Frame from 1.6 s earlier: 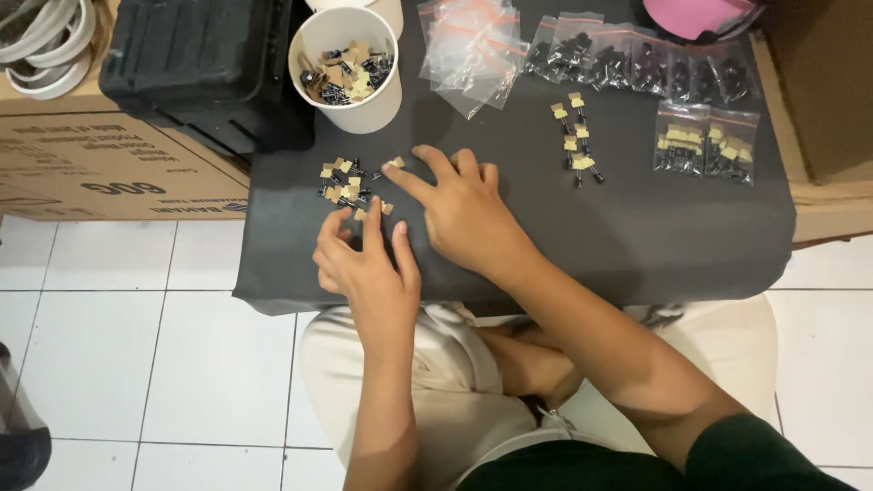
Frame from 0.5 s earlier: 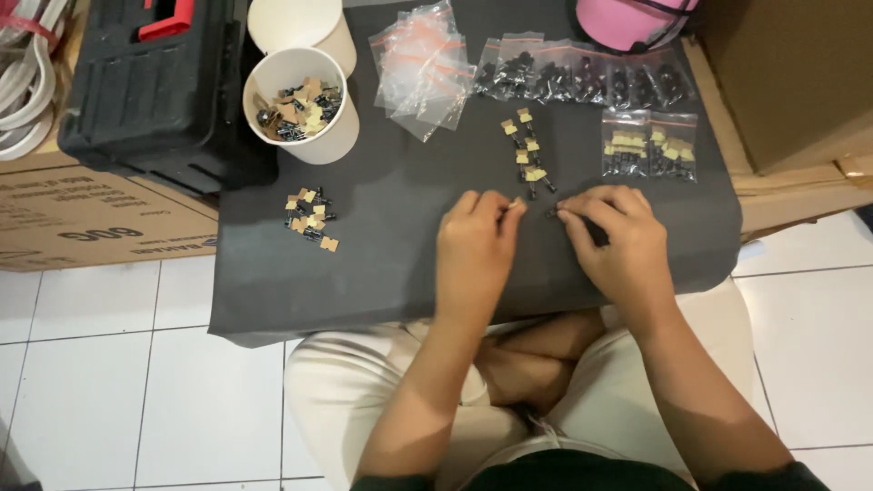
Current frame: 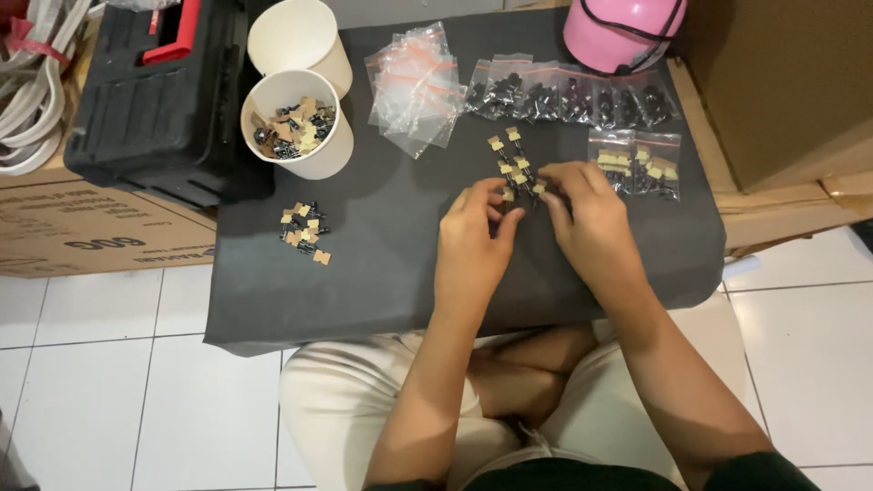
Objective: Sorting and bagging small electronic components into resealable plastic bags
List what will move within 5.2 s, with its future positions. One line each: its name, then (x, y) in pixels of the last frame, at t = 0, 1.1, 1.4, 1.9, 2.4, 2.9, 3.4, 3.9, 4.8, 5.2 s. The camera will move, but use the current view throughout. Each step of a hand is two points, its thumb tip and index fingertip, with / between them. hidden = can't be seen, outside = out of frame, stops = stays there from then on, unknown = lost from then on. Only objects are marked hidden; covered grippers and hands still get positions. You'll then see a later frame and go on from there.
black capacitor with paper tab: (507, 196) (484, 177) (484, 177) (484, 177) (484, 177) (484, 177) (484, 177) hidden hidden hidden
black capacitor with paper tab: hidden hidden hidden hidden (335, 183) (391, 180) (543, 199) hidden hidden hidden
left hand: (518, 211)/(501, 187) (326, 199)/(315, 179) (286, 218)/(282, 201) (312, 208)/(314, 201) (304, 214)/(296, 206) (381, 198)/(376, 203) (502, 208)/(496, 202) (477, 195)/(470, 156) (445, 133)/(405, 88) (423, 108)/(391, 73)
right hand: (546, 192)/(543, 175) (385, 229)/(362, 187) (322, 225)/(304, 195) (333, 215)/(333, 202) (350, 192)/(340, 176) (401, 192)/(388, 176) (554, 209)/(549, 206) (488, 183)/(503, 130) (483, 93)/(459, 57) (438, 100)/(424, 62)

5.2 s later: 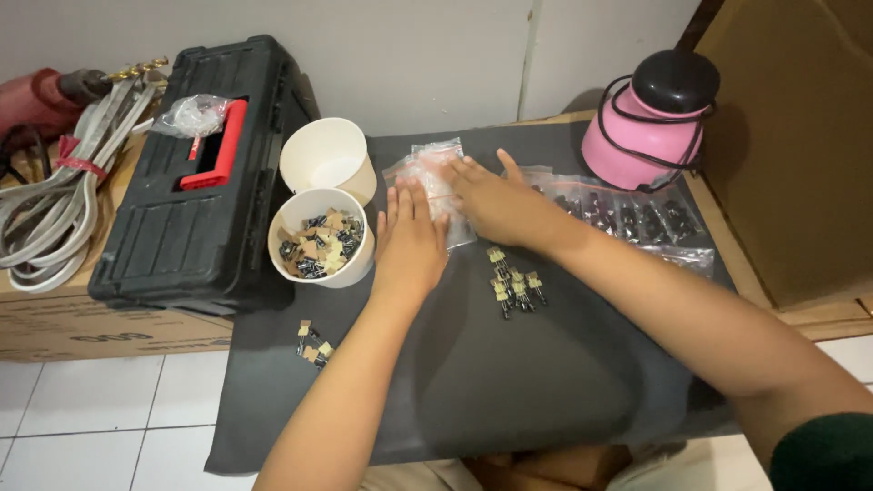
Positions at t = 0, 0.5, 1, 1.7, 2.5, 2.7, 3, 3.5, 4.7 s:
clear zip bag with red seal: hidden hidden (483, 141) hidden hidden (690, 294) (540, 252) (516, 220) (500, 213)
left hand: (445, 218)/(413, 183) (431, 206)/(423, 214) (462, 203)/(447, 155) (523, 228)/(513, 165) (644, 360)/(655, 287) (641, 324)/(638, 264) (523, 222)/(533, 225) (514, 195)/(518, 185) (510, 211)/(496, 203)
right hand: (459, 206)/(445, 171) (456, 199)/(444, 168) (497, 121)/(500, 127) outside (688, 317)/(682, 277) (695, 296)/(693, 240) (533, 224)/(518, 175) (506, 196)/(516, 194) (515, 206)/(515, 202)

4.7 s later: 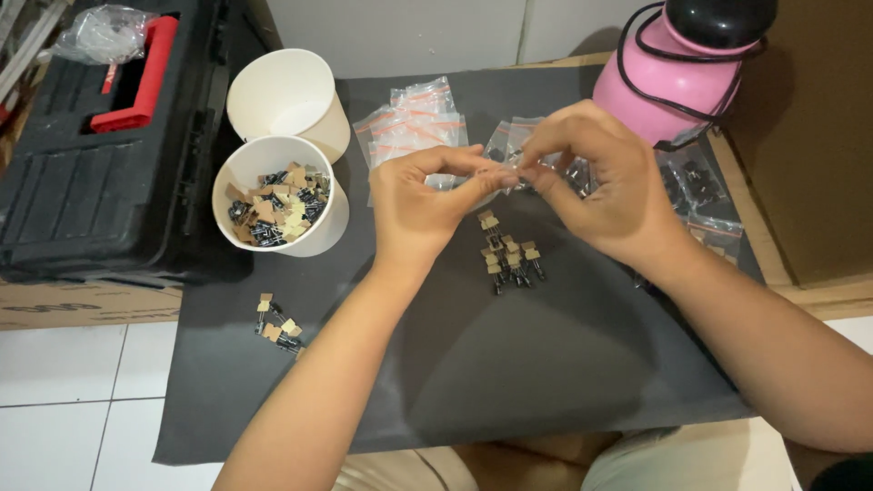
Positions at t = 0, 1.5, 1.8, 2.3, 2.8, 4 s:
clear zip bag with red seal: (502, 175) (509, 180) (504, 177) (500, 191) (503, 176) (500, 151)
left hand: (514, 172)/(498, 161) (511, 194)/(532, 163) (508, 180)/(520, 158) (507, 182)/(512, 147) (525, 195)/(522, 151) (454, 145)/(444, 115)
right hand: (520, 166)/(520, 161) (516, 176)/(511, 180) (509, 188)/(516, 182) (522, 183)/(513, 184) (532, 172)/(521, 165) (522, 164)/(539, 134)

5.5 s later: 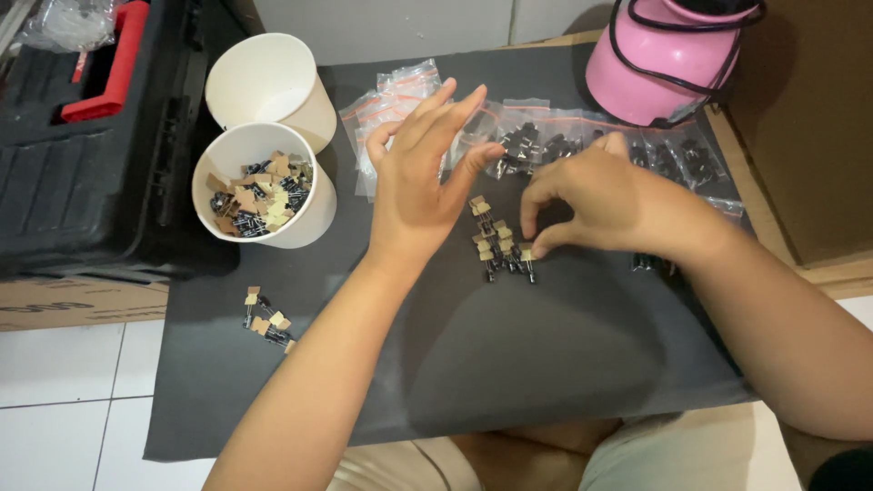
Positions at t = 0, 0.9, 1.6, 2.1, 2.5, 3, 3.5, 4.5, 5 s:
clear zip bag with red seal: (475, 134) (474, 133) (478, 141) (516, 159) (508, 172) (504, 166) (518, 111) (515, 123) (522, 135)
black capacitor with paper tab: (528, 259) (526, 267) (508, 223) (499, 213) (493, 206) (484, 196) (486, 129) (511, 153) (527, 154)
left hand: (498, 147)/(486, 101) (498, 147)/(484, 99) (498, 150)/(495, 101) (513, 172)/(525, 139) (507, 169)/(530, 144) (486, 150)/(517, 127) (474, 134)/(487, 124) (503, 163)/(481, 112) (488, 153)/(498, 127)
right hand: (528, 259)/(536, 243) (544, 255)/(558, 247) (519, 216)/(525, 216) (535, 125)/(532, 134) (526, 133)/(520, 138) (532, 136)/(539, 133) (546, 107)/(554, 113) (544, 107)/(549, 111) (557, 102)/(553, 106)

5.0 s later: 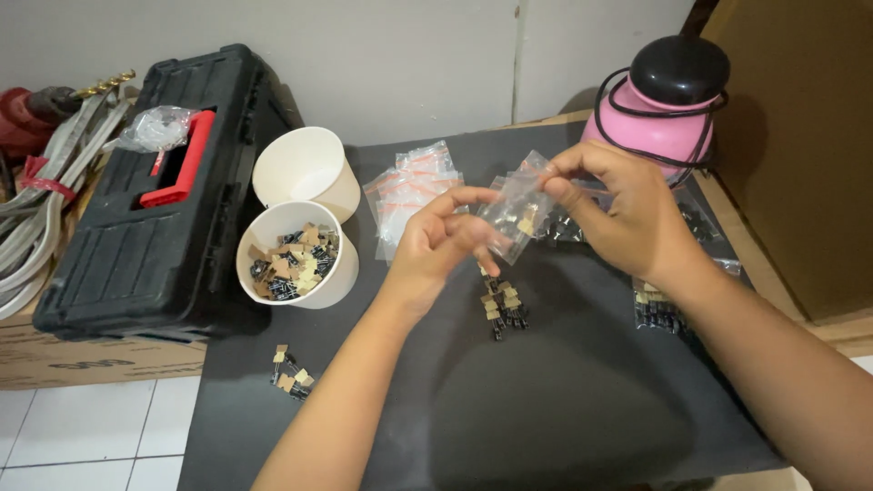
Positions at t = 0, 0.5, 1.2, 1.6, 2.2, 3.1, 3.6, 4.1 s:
clear zip bag with red seal: (518, 209) (492, 259) (474, 240) (468, 235) (472, 233) (499, 256) (498, 237) (500, 238)
black capacitor with paper tab: (524, 224) (497, 267) (472, 248) (470, 241) (471, 243) hidden hidden hidden
black capacitor with paper tab: hidden hidden (511, 299) (507, 297) (517, 220) hidden hidden (503, 252)
left hand: (488, 226)/(498, 201) (485, 235)/(520, 226) (462, 205)/(497, 206) (457, 196)/(491, 210) (458, 191)/(493, 196) (503, 234)/(536, 243) (504, 240)/(523, 208) (498, 265)/(525, 213)
right hand: (547, 181)/(544, 183) (521, 228)/(511, 233) (528, 226)/(532, 211) (512, 304)/(500, 284) (527, 217)/(525, 201) (513, 243)/(507, 241) (513, 223)/(508, 211) (515, 215)/(514, 215)

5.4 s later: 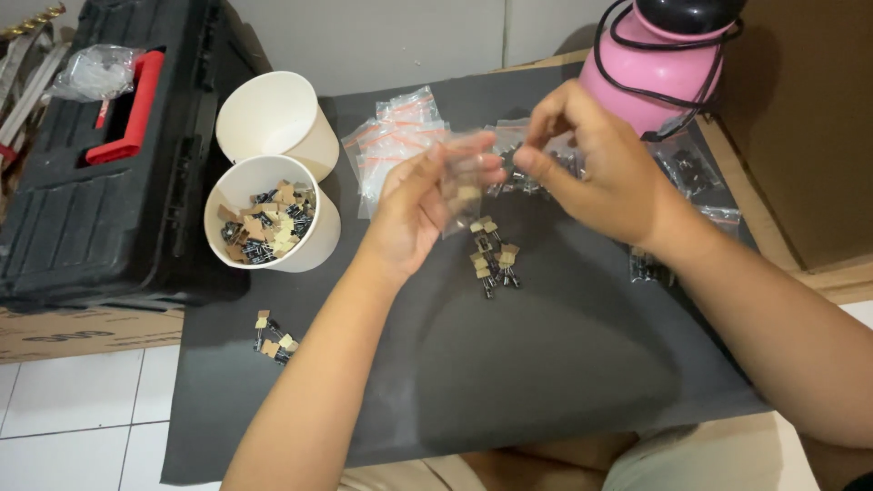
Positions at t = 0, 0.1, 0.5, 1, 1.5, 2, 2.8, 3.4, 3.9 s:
clear zip bag with red seal: (465, 184) (453, 171) (444, 160) (449, 163) (458, 174) (488, 208) (492, 212) (487, 204) (495, 191)
black capacitor with paper tab: (468, 195) (458, 184) (450, 174) (453, 175) (458, 184) (488, 216) hidden hidden hidden
black capacitor with paper tab: hidden hidden hidden hidden (524, 157) (515, 161) (504, 166) (490, 196) (497, 178)
left hand: (439, 146)/(487, 141) (421, 138)/(469, 135) (410, 129)/(457, 121) (418, 131)/(463, 124) (442, 141)/(479, 135) (490, 174)/(525, 182) (491, 179)/(529, 185) (471, 164)/(508, 183) (504, 214)/(516, 151)
right hand: (517, 153)/(534, 137) (501, 202)/(510, 186) (502, 270)/(505, 236) (520, 262)/(508, 233) (524, 159)/(532, 127) (526, 143)/(552, 108) (519, 156)/(513, 150) (495, 203)/(497, 147) (498, 192)/(504, 140)

